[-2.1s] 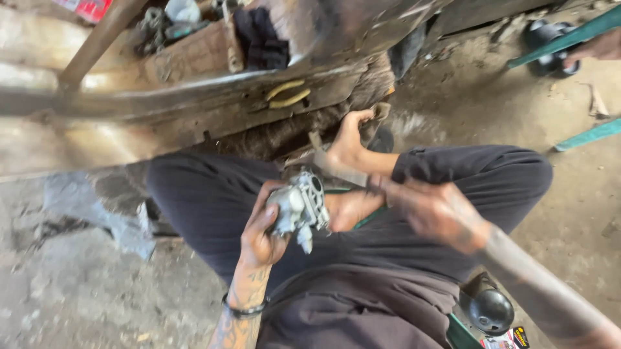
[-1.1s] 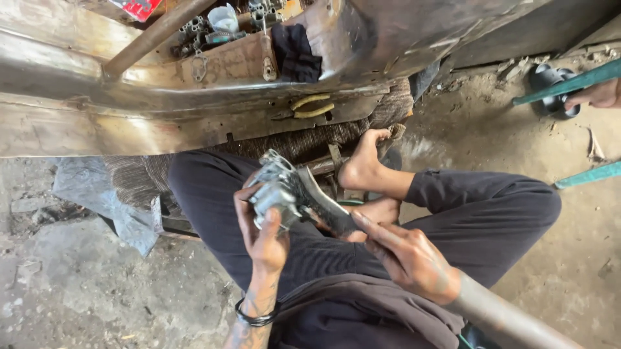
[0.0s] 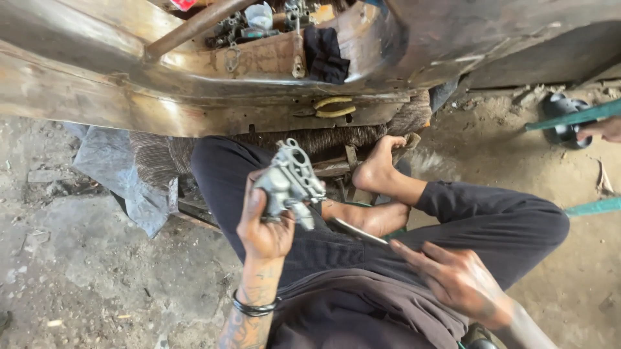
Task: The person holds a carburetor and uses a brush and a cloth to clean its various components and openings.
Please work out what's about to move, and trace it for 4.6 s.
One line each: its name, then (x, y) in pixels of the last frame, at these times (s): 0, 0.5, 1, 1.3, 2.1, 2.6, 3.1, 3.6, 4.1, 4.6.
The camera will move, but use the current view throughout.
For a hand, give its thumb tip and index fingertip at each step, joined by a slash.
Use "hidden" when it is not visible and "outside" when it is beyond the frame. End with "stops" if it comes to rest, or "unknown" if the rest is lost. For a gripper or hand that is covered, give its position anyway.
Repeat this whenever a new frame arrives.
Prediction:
silver metal carburetor: (290, 184) (296, 191) (328, 211) (322, 210) (349, 225) (341, 215) (367, 222) (334, 193) (339, 196) (332, 188)
wire brush with red handle: (369, 236) (390, 213) (382, 236) (419, 227) (410, 199) (418, 213) (401, 191) (466, 170) (403, 211) (376, 216)
left hand: (261, 193)/(272, 179) (263, 195)/(280, 184) (304, 195)/(322, 192) (294, 190)/(319, 189) (331, 207)/(348, 199) (318, 208)/(335, 196) (361, 223)/(364, 203) (305, 183)/(319, 179) (309, 183)/(326, 179) (302, 184)/(314, 182)
right hand: (420, 269)/(397, 242) (449, 249)/(420, 226) (421, 247)/(411, 234) (444, 245)/(449, 242) (436, 232)/(435, 220) (440, 248)/(436, 236) (419, 226)/(421, 226) (473, 208)/(456, 206) (436, 230)/(434, 228) (406, 235)/(405, 232)

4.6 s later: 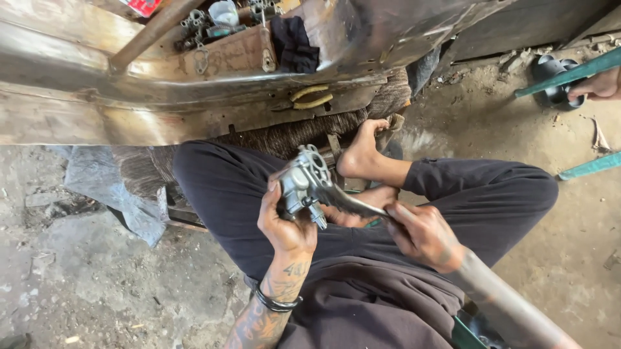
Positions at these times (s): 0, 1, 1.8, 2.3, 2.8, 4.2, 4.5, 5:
silver metal carburetor: (305, 183) (281, 185) (320, 202) (324, 221) (224, 140) (261, 158) (300, 157) (318, 177)
wire brush with red handle: (357, 206) (342, 211) (379, 220) (488, 156) (327, 134) (255, 103) stops
dark cloth rag: (294, 46) (294, 46) (294, 46) (294, 46) (294, 46) (320, 134) (328, 156) (346, 184)
left hand: (275, 183)/(287, 179) (258, 202)/(256, 181) (287, 187)/(304, 183) (287, 212)/(316, 202) (197, 133)/(221, 123) (245, 163)/(248, 157) (279, 163)/(280, 153) (300, 193)/(298, 167)
right hand: (388, 222)/(387, 219) (357, 243)/(358, 247) (404, 226)/(406, 229) (501, 182)/(501, 197) (355, 150)/(360, 140) (337, 140)/(332, 133) (331, 174)/(336, 161) (345, 181)/(348, 180)

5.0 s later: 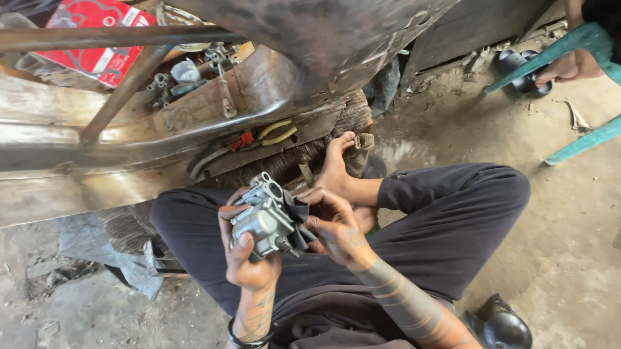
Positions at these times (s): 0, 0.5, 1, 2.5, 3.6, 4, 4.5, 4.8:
silver metal carburetor: (265, 219) (271, 216) (289, 215) (262, 210) (269, 213) (286, 222) (264, 222) (263, 218)
dark cloth rag: (297, 219) (304, 209) (319, 199) (302, 212) (305, 211) (319, 198) (300, 221) (298, 218)
left hand: (248, 239)/(246, 213) (257, 226)/(258, 208) (264, 226)/(275, 207) (250, 219)/(253, 202) (252, 215)/(258, 202) (289, 233)/(286, 212) (244, 224)/(254, 208) (247, 226)/(254, 209)
right hand: (300, 215)/(303, 213) (307, 222)/(306, 204) (306, 185)/(311, 172) (307, 214)/(306, 193) (304, 220)/(306, 196) (315, 202)/(308, 196) (309, 208)/(296, 198) (307, 212)/(294, 194)

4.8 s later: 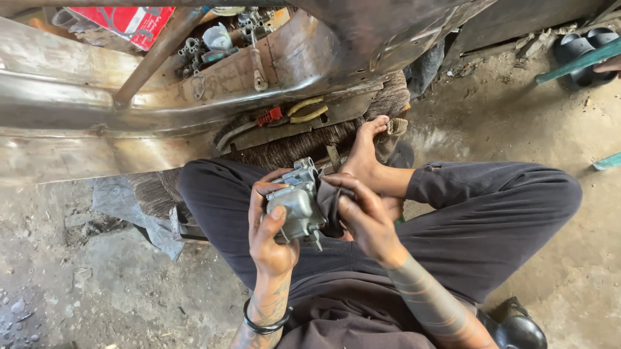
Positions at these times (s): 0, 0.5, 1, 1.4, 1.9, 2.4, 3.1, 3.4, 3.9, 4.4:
silver metal carburetor: (296, 204) (326, 227) (309, 220) (317, 231) (320, 234) (312, 235) (304, 219) (311, 214) (277, 215) (278, 208)
dark cloth rag: (330, 206) (355, 219) (340, 211) (354, 202) (339, 207) (331, 206) (323, 189) (367, 170) (290, 201) (339, 213)
left hand: (279, 211)/(286, 192) (324, 250)/(318, 221) (310, 236)/(302, 212) (332, 260)/(313, 232) (338, 257)/(321, 235) (322, 260)/(308, 237) (299, 228)/(296, 215) (288, 205)/(295, 209) (253, 192)/(272, 191) (252, 205)/(267, 203)
right hand: (338, 200)/(326, 179) (354, 201)/(349, 196) (340, 213)/(337, 198) (384, 196)/(363, 180) (348, 209)/(358, 208) (341, 223)/(348, 217) (335, 210)/(329, 208) (378, 166)/(359, 171) (296, 240)/(281, 224) (348, 205)/(356, 197)

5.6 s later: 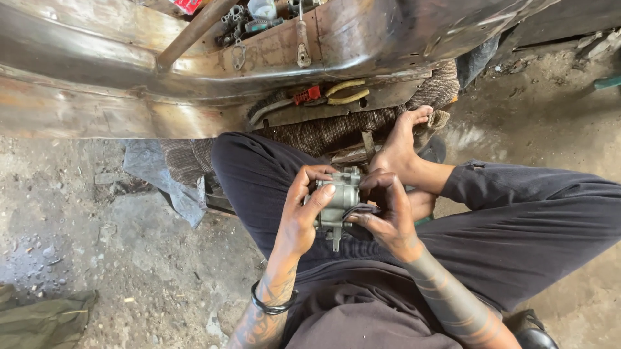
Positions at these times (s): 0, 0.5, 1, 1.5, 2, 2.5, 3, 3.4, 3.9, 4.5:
silver metal carburetor: (336, 203) (328, 198) (318, 195) (330, 205) (318, 206) (311, 205) (312, 195) (321, 182) (323, 177) (337, 178)
dark cloth rag: (367, 204) (364, 205) (353, 212) (344, 227) (398, 173) (353, 222) (349, 217) (352, 206) (343, 195) (346, 193)
left hand: (330, 186)/(330, 183) (319, 195)/(316, 188) (303, 183)/(310, 177) (302, 183)/(320, 180) (288, 191)/(305, 187) (283, 193)/(299, 187) (282, 180)/(299, 181) (298, 172)/(310, 173) (302, 167)/(315, 170) (318, 169)/(325, 168)
right hand: (351, 215)/(366, 184) (347, 208)/(357, 191) (336, 223)/(337, 191) (344, 237)/(337, 233) (411, 166)/(412, 159) (344, 209)/(339, 210) (341, 202)/(339, 198) (340, 198)/(336, 192) (340, 196)/(333, 187) (344, 191)/(334, 183)

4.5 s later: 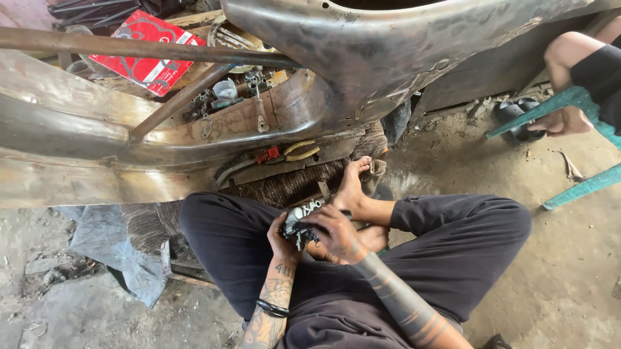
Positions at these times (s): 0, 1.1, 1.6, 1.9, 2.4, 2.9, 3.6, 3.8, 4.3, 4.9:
silver metal carburetor: (303, 219) (297, 228) (305, 230) (301, 234) (296, 240) (310, 237) (303, 234) (310, 235) (306, 227) (309, 229)
dark cloth rag: (312, 228) (300, 217) (301, 214) (291, 225) (290, 224) (309, 218) (297, 218) (319, 214) (318, 203) (327, 209)
left hand: (286, 212)/(292, 212) (288, 208)/(293, 212) (284, 215)/(296, 210) (297, 209)/(304, 212) (298, 215)/(306, 214) (308, 209)/(320, 211) (296, 216)/(303, 218) (294, 219)/(299, 220) (288, 217)/(291, 220) (292, 215)/(298, 214)
right hand: (310, 226)/(301, 220) (311, 225)/(306, 207) (319, 213)/(313, 189) (304, 240)/(305, 202) (310, 225)/(316, 190) (318, 216)/(325, 183) (315, 220)/(314, 186) (334, 215)/(334, 200) (332, 200)/(327, 190) (327, 208)/(327, 202)

